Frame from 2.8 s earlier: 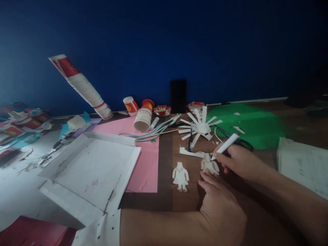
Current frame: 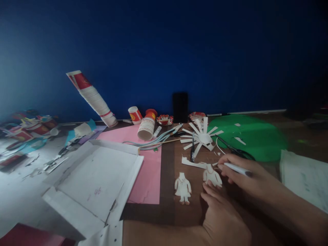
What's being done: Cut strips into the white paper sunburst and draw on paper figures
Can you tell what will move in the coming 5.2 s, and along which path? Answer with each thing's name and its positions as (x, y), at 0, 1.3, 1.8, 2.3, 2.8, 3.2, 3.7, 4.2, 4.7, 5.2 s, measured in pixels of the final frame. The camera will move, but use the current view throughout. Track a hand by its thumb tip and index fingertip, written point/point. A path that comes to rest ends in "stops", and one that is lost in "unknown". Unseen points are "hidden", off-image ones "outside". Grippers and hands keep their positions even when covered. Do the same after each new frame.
white marker pen: (235, 168) (246, 167) (239, 164) (246, 159) (249, 161) (253, 162) (248, 163) (247, 162) (238, 159) (229, 161)
white paper doll cutout: (211, 176) (213, 158) (204, 158) (190, 146) (188, 147) (194, 154) (191, 153) (197, 158) (204, 171) (205, 173)
left hand: (228, 208)/(219, 190) (204, 151)/(203, 156) (200, 156)/(196, 158) (185, 147)/(182, 148) (184, 147)/(182, 149) (190, 154)/(186, 154) (184, 152)/(184, 154) (189, 156)/(188, 158) (196, 166)/(194, 168) (196, 169)/(195, 169)
right hand: (220, 165)/(221, 169) (225, 154)/(224, 152) (224, 154)/(221, 150) (224, 150)/(217, 146) unknown

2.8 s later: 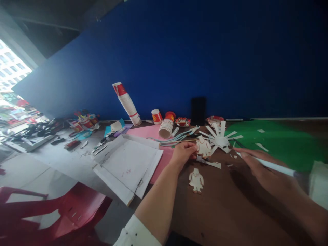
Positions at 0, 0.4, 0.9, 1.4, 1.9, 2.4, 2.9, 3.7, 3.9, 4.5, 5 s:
white marker pen: (267, 164) (270, 165) (265, 166) (264, 166) (254, 161) (245, 163) (244, 162) (242, 162) stops
white paper doll cutout: (203, 147) (209, 153) (206, 152) (212, 158) (219, 170) (219, 171) stops
left hand: (200, 146)/(197, 148) (205, 153)/(202, 153) (200, 151)/(199, 152) (204, 155)/(203, 157) (211, 165)/(209, 167) (211, 167)/(210, 169) stops

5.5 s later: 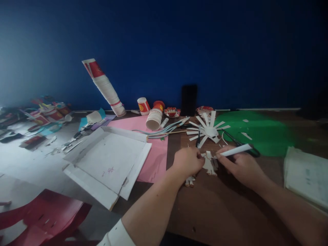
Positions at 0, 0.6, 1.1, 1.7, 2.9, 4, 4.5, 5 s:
white marker pen: (234, 152) (230, 152) (229, 151) (231, 152) (232, 153) (225, 156) (228, 154) (225, 154)
right hand: (218, 154)/(218, 158) (216, 155)/(216, 158) (215, 155)/(214, 158) (216, 155)/(215, 159) (216, 156)/(215, 158) (213, 157)/(211, 160) stops

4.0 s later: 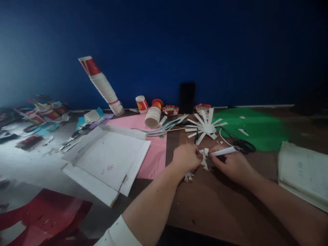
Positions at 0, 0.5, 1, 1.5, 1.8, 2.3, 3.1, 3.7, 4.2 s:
white marker pen: (223, 152) (226, 150) (223, 150) (224, 150) (225, 149) (222, 149) (225, 149) (222, 150) (243, 146)
white paper doll cutout: (205, 159) (205, 159) (205, 159) (205, 160) (205, 159) (205, 159) (205, 160) (205, 159) (205, 147)
left hand: (200, 155)/(198, 156) (200, 155)/(198, 156) (200, 155)/(198, 156) (199, 155)/(198, 156) (200, 155)/(199, 156) (200, 155)/(198, 156) (199, 154)/(198, 156) (200, 155)/(198, 156) (198, 146)/(197, 148)
right hand: (211, 153)/(209, 156) (212, 152)/(211, 155) (210, 152)/(209, 155) (210, 152)/(209, 154) (210, 151)/(209, 153) (209, 151)/(208, 154) (210, 151)/(209, 152) (209, 151)/(208, 154) (223, 140)/(219, 139)

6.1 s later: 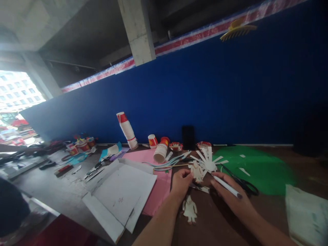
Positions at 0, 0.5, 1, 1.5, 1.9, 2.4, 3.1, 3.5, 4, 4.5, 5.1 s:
white paper doll cutout: (197, 172) (203, 177) (205, 178) (202, 173) (203, 173) (206, 175) (206, 179) stops
left hand: (194, 173)/(193, 175) (198, 178)/(198, 179) (203, 178)/(200, 181) (200, 178)/(198, 181) (201, 178)/(199, 181) (204, 181)/(203, 182) (205, 186)/(202, 186) (204, 184)/(201, 185) (204, 183)/(202, 184) (203, 181)/(202, 181) (202, 177)/(200, 179)

